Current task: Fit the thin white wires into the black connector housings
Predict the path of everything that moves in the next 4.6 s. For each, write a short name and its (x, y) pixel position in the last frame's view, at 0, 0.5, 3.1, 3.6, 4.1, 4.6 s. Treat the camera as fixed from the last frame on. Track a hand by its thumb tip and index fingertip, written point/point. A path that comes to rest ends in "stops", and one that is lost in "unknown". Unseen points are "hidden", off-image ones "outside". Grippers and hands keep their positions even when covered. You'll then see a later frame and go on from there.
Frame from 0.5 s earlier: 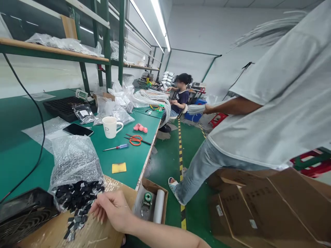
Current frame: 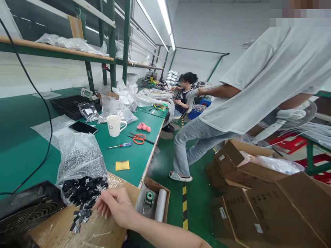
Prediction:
thin silver solder wire: (118, 202) hidden hidden hidden hidden outside
right hand: (102, 189)/(94, 212) (103, 201)/(102, 213) unknown

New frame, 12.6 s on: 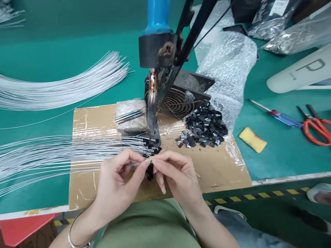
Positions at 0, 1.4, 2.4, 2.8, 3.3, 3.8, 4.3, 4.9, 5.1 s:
thin silver solder wire: (192, 171) (195, 170) (195, 170) (193, 177) (194, 170) (212, 176) (213, 176) (199, 172) (196, 174)
small black connector housing: hidden hidden hidden hidden hidden (180, 144) (181, 149) (165, 156) (162, 154)
left hand: (146, 161)/(144, 169) (146, 161)/(145, 167) (144, 161)/(143, 167) (145, 162)/(145, 168) (144, 161)/(144, 165) (144, 159)/(143, 161) (144, 160)/(144, 164) (142, 156)/(142, 159) (142, 156)/(142, 159)
right hand: (154, 161)/(151, 164) (157, 159)/(153, 162) (154, 162)/(152, 164) (155, 162)/(152, 167) (157, 162)/(153, 162) (181, 148)/(180, 144) (182, 149)/(185, 148) (167, 154)/(167, 154) (164, 155)/(164, 155)

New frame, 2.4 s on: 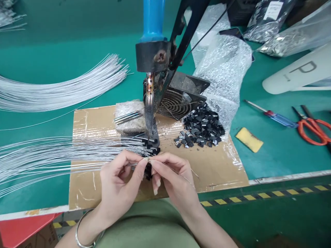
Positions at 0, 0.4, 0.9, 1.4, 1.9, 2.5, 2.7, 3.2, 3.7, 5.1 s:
thin white wire strands: (67, 168) (68, 172) (68, 169) (69, 169) (68, 169) (70, 167) (70, 166) (71, 166) (73, 163) (73, 166)
thin silver solder wire: (191, 169) (190, 176) (191, 170) (209, 176) (210, 175) (195, 171) (193, 173) (194, 172) (188, 169) (166, 145)
small black connector housing: hidden hidden hidden (178, 144) (180, 149) (164, 156) (161, 154) (162, 153) (154, 152) (150, 151)
left hand: (143, 161)/(142, 167) (144, 162)/(144, 168) (143, 161)/(143, 165) (143, 159)/(142, 161) (142, 160)/(143, 164) (141, 156)/(141, 159) (141, 156)/(141, 159) (141, 155)/(142, 159) (145, 155)/(147, 158) (148, 153)/(148, 156)
right hand: (152, 162)/(150, 163) (154, 162)/(151, 167) (155, 161)/(151, 162) (179, 148)/(178, 144) (180, 149)/(183, 148) (165, 154)/(165, 154) (162, 155)/(162, 155) (164, 153)/(164, 152) (157, 152)/(156, 150) (173, 151)/(163, 136)

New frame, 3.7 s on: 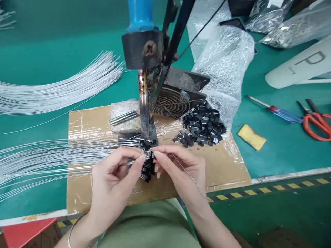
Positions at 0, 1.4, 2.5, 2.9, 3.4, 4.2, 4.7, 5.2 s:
thin white wire strands: (65, 170) (64, 173) (60, 171) (59, 171) (56, 172) (54, 174) stops
thin silver solder wire: (187, 172) (164, 147) (185, 174) (188, 175) (189, 176) (188, 176) stops
small black connector housing: (152, 154) (147, 153) (143, 141) stops
left hand: (142, 157)/(145, 161) (145, 155)/(145, 159) (140, 142)/(139, 146) stops
right hand: (154, 154)/(153, 152) (171, 152)/(161, 137) (161, 152)/(165, 163) stops

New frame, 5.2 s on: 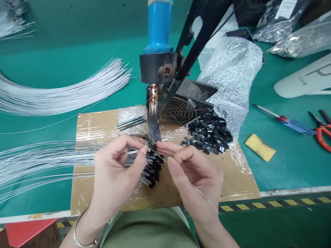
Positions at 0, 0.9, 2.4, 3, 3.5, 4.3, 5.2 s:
thin silver solder wire: (192, 185) (192, 186) (188, 186) (186, 187) (186, 186) (186, 187) (190, 190)
right hand: (167, 159)/(172, 170) (166, 160)/(170, 171) (164, 163)/(168, 171) stops

